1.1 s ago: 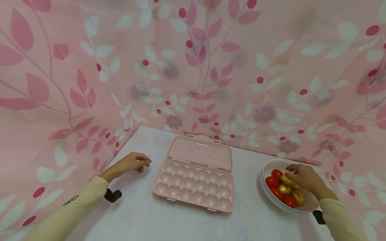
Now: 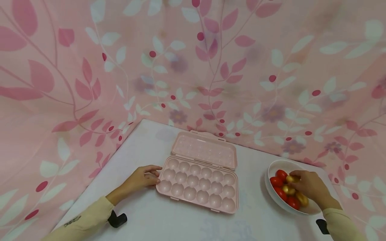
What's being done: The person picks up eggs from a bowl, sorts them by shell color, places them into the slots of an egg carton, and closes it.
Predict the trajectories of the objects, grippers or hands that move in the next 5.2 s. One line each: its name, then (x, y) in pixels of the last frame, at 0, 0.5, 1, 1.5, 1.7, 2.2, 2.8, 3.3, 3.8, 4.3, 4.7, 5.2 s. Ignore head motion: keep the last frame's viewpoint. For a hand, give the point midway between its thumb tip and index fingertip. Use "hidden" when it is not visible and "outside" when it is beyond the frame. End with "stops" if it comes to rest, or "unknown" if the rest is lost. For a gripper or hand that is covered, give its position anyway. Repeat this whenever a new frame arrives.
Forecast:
gold egg: (292, 179) (283, 165) (238, 148) (202, 152) (191, 155) (177, 160) (172, 163) stops
right hand: (290, 182) (281, 165) (236, 149) (200, 152) (189, 156) (174, 161) (171, 164) (199, 153) (275, 168) (291, 184) (294, 187) (295, 186)

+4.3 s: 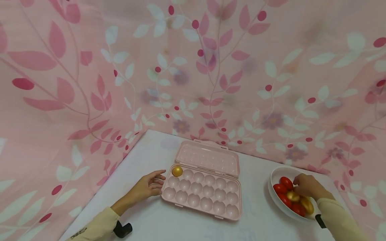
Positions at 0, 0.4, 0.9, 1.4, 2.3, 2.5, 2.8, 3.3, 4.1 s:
gold egg: (299, 190) (298, 189) (298, 190) (297, 183) (238, 158) (224, 159) (209, 164) (194, 171) (189, 174)
right hand: (294, 190) (297, 192) (298, 192) (293, 181) (236, 159) (222, 161) (206, 165) (191, 172) (186, 175)

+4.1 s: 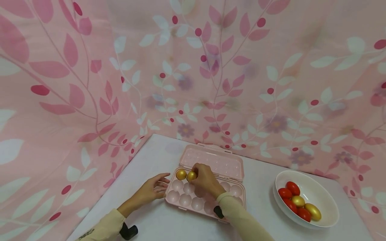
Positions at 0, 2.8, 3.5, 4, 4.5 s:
gold egg: (313, 212) hidden (255, 171) (223, 171) (206, 176)

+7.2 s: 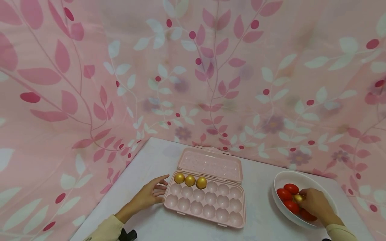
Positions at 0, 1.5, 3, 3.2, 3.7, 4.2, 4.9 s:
gold egg: hidden (260, 174) (214, 182) (213, 183) (212, 186) stops

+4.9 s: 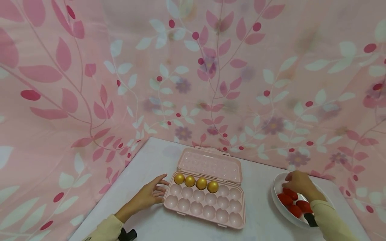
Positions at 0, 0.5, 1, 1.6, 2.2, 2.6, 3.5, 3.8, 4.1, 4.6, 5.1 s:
red egg: (290, 193) (288, 192) (290, 188) (274, 171) (237, 171) (211, 175) (178, 185) (175, 188) stops
right hand: (284, 185) (288, 194) (288, 189) (271, 172) (232, 172) (206, 177) (172, 187) (170, 190) (171, 190) (187, 184) (241, 174)

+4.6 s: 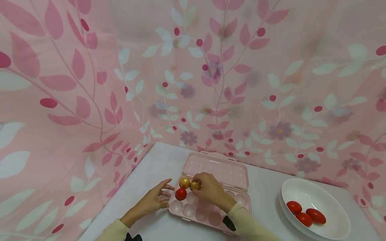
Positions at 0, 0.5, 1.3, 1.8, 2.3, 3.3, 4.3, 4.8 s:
red egg: (294, 207) (294, 207) (294, 207) (292, 203) (294, 202) (266, 179) (206, 181) (195, 190)
right hand: (192, 188) (246, 179) (289, 204) (289, 205) (289, 203) (263, 178) (202, 182) (190, 193)

